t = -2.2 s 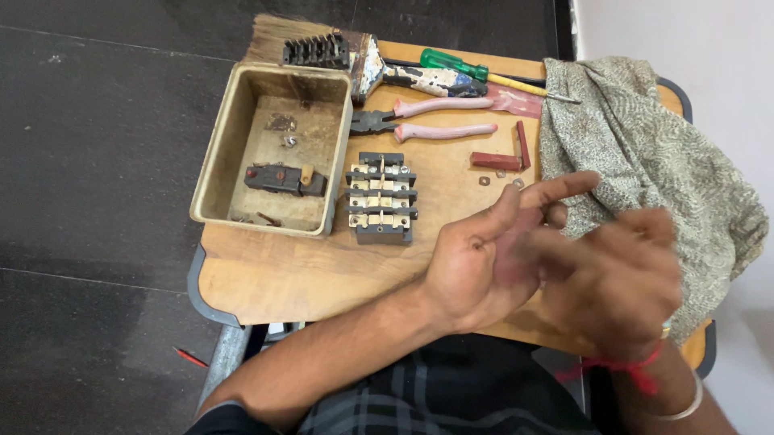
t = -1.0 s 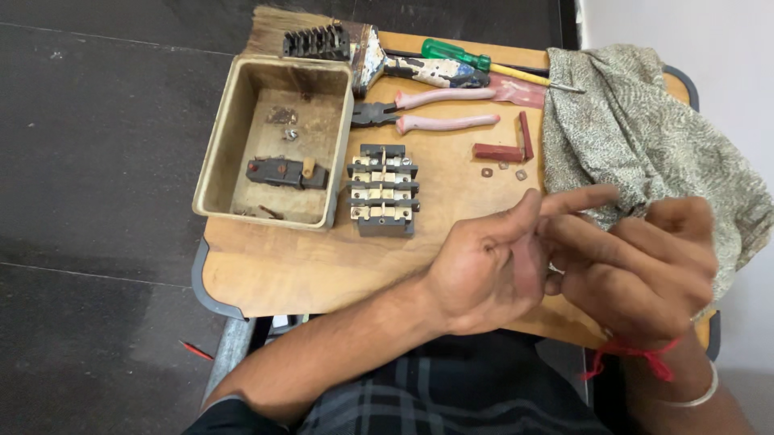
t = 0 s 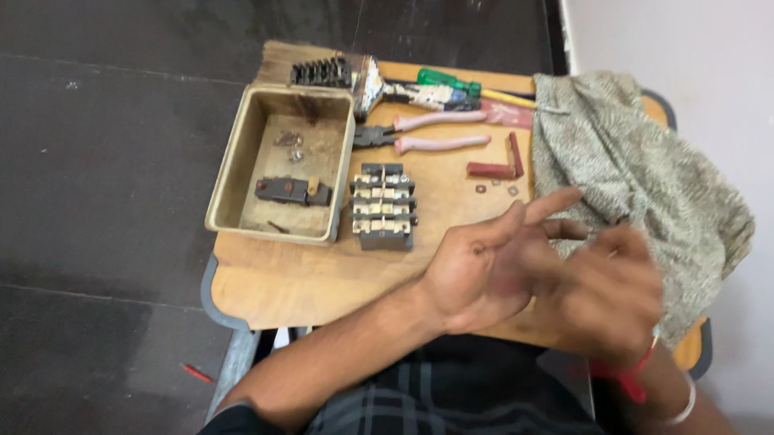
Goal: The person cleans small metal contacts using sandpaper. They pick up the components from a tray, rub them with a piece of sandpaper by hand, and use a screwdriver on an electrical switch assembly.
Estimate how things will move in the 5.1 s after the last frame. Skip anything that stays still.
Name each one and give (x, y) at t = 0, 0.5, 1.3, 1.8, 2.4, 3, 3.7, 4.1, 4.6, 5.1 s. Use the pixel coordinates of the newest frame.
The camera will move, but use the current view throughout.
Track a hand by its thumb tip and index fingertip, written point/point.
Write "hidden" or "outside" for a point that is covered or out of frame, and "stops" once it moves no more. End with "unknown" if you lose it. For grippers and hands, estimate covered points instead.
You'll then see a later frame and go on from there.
red sandpaper sheet: (513, 263) (511, 245) (509, 253) (509, 259) (515, 248) (500, 237) (502, 256) (496, 249) hidden hidden
small square metal contact washer: hidden hidden hidden hidden hidden hidden (529, 225) (507, 235) (492, 245) (491, 254)
left hand: (515, 199)/(575, 200) (510, 185)/(576, 192) (509, 190)/(574, 189) (513, 199)/(577, 200) (514, 186)/(582, 195) (493, 185)/(541, 155) (489, 197)/(544, 183) (468, 186)/(533, 167) (476, 195)/(529, 185) (473, 196)/(516, 174)
right hand: (525, 266)/(573, 309) (518, 261)/(556, 306) (497, 271)/(551, 299) (521, 280)/(561, 300) (503, 299)/(535, 317) (594, 212)/(622, 236) (547, 224)/(586, 236) (513, 248)/(550, 247) (498, 251)/(525, 240) (487, 264)/(524, 251)

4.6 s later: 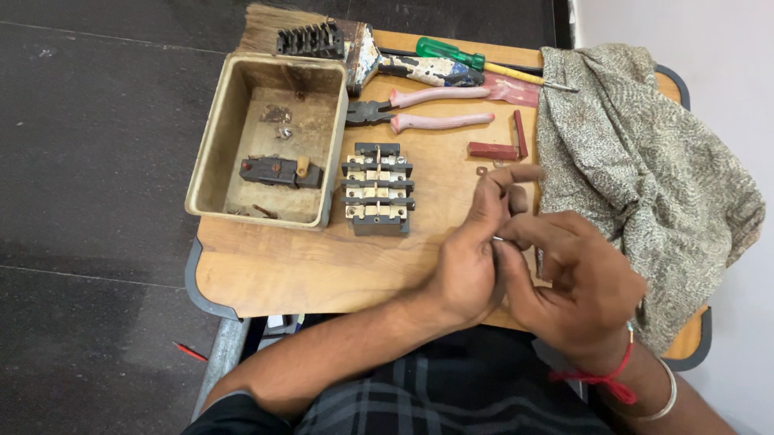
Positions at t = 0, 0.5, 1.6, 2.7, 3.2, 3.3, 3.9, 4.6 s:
red sandpaper sheet: hidden hidden (495, 246) (501, 259) (503, 251) (500, 240) (503, 246) (509, 230)
left hand: (481, 183)/(537, 173) (477, 185)/(524, 161) (474, 185)/(532, 160) (488, 185)/(544, 168) (492, 188)/(545, 179) (491, 184)/(548, 182) (488, 181)/(557, 188) (488, 175)/(562, 166)
right hand: (503, 245)/(533, 234) (491, 258)/(531, 246) (498, 251)/(548, 265) (501, 256)/(515, 242) (506, 235)/(525, 219) (501, 257)/(505, 240) (513, 229)/(524, 214) (495, 274)/(501, 252)

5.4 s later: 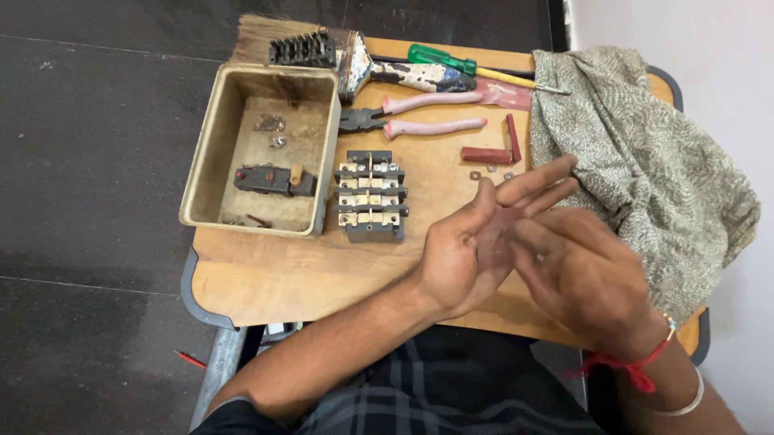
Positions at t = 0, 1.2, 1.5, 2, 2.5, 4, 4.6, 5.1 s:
red sandpaper sheet: (495, 240) (492, 239) (490, 243) (499, 243) hidden (498, 231) (580, 197) (550, 199)
left hand: (479, 172)/(562, 166) (477, 172)/(553, 159) (470, 173)/(543, 152) (479, 173)/(554, 155) (469, 179)/(532, 198) (504, 195)/(538, 202) (487, 205)/(502, 214) (517, 202)/(520, 197)
right hand: (510, 245)/(517, 225) (502, 263)/(510, 248) (506, 230)/(522, 220) (519, 222)/(530, 213) (601, 222)/(637, 232) (508, 255)/(529, 216) (608, 193)/(608, 195) (594, 204)/(601, 187)

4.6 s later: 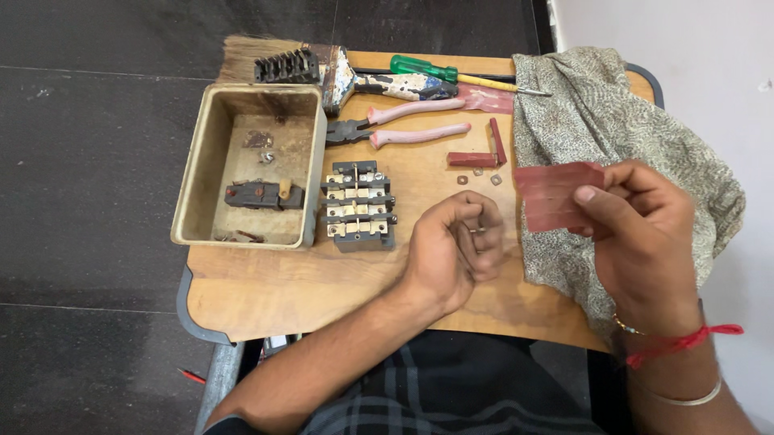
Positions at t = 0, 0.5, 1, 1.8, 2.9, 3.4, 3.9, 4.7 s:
red sandpaper sheet: (559, 197) (530, 200) (524, 192) (540, 200) (542, 225) (579, 194) (391, 159) (391, 159)
folded red sandpaper strip: (472, 160) (472, 160) (472, 160) (472, 160) (472, 160) (472, 160) (472, 160) (466, 144)
left hand: (473, 209)/(488, 217) (500, 205)/(504, 199) (492, 203)/(492, 196) (500, 211)/(501, 206) (529, 237)/(530, 227) (501, 205)/(499, 208) (403, 153)/(411, 175) (430, 168)/(439, 186)
right hand: (590, 190)/(591, 192) (578, 202)/(585, 185) (558, 223)/(639, 149) (561, 205)/(627, 127) (561, 230)/(575, 179) (594, 191)/(604, 160) (467, 123)/(469, 106) (478, 159)/(476, 153)

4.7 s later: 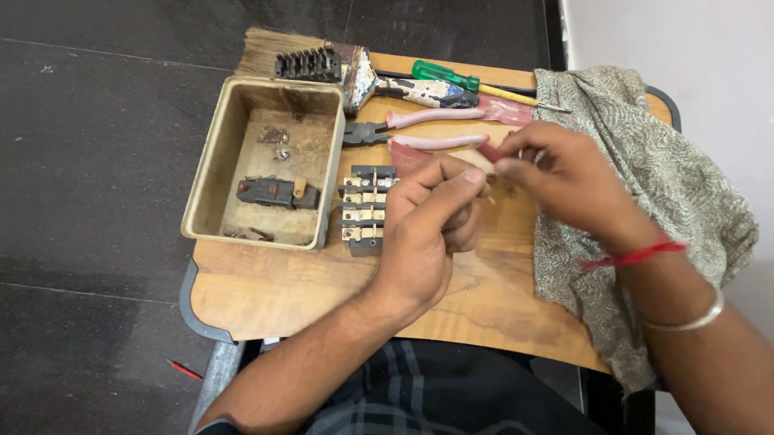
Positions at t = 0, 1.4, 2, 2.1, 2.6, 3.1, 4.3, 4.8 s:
small square metal contact washer: hidden (503, 234) (516, 241) (517, 242) (557, 240) (587, 264) (569, 252) hidden
folded red sandpaper strip: (492, 153) (574, 236) (546, 251) (548, 251) (581, 246) (607, 268) (579, 248) hidden
left hand: (467, 178)/(473, 197) (445, 180)/(511, 148) (448, 192)/(516, 140) (455, 196)/(520, 141) (544, 228)/(542, 176) (574, 279)/(572, 263) (556, 264)/(563, 263) (544, 262)/(554, 255)
right hand: (503, 170)/(501, 163) (576, 247)/(590, 216) (526, 257)/(530, 229) (525, 256)/(537, 230) (565, 253)/(564, 239) (592, 262)/(606, 245) (596, 245)/(599, 240) (582, 258)/(595, 255)

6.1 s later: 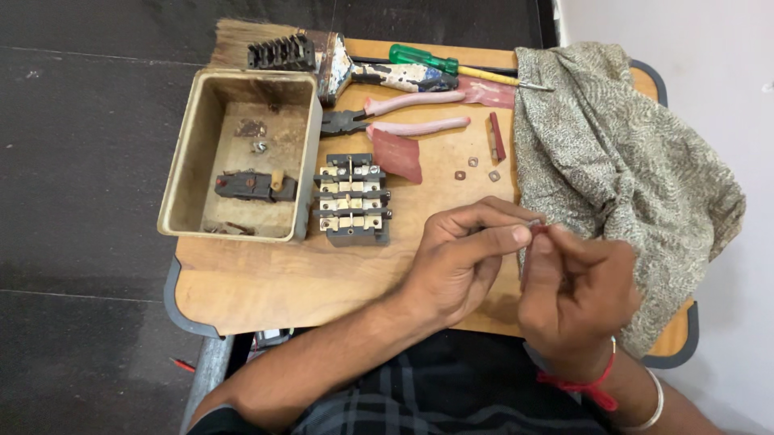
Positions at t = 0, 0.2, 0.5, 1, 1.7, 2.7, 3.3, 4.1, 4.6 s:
small square metal contact washer: (535, 225) (532, 229) (533, 229) (535, 227) (538, 225) (533, 230) (543, 252) (555, 255) (548, 242)
folded red sandpaper strip: (537, 236) (545, 222) (545, 221) (544, 220) (556, 259) (542, 232) (553, 254) (549, 253) (547, 252)
left hand: (515, 239)/(522, 231) (519, 242)/(525, 236) (512, 237)/(521, 231) (518, 248)/(524, 241) (521, 236)/(523, 233) (518, 242)/(525, 239) (530, 258)/(526, 257) (518, 271)/(541, 248) (533, 263)/(545, 233)
right hand: (548, 237)/(561, 242) (559, 220)/(571, 229) (545, 228)/(564, 234) (553, 223)/(568, 228) (584, 244)/(590, 241) (558, 225)/(564, 229) (578, 250)/(582, 247) (571, 251)/(558, 250) (563, 242)/(557, 250)

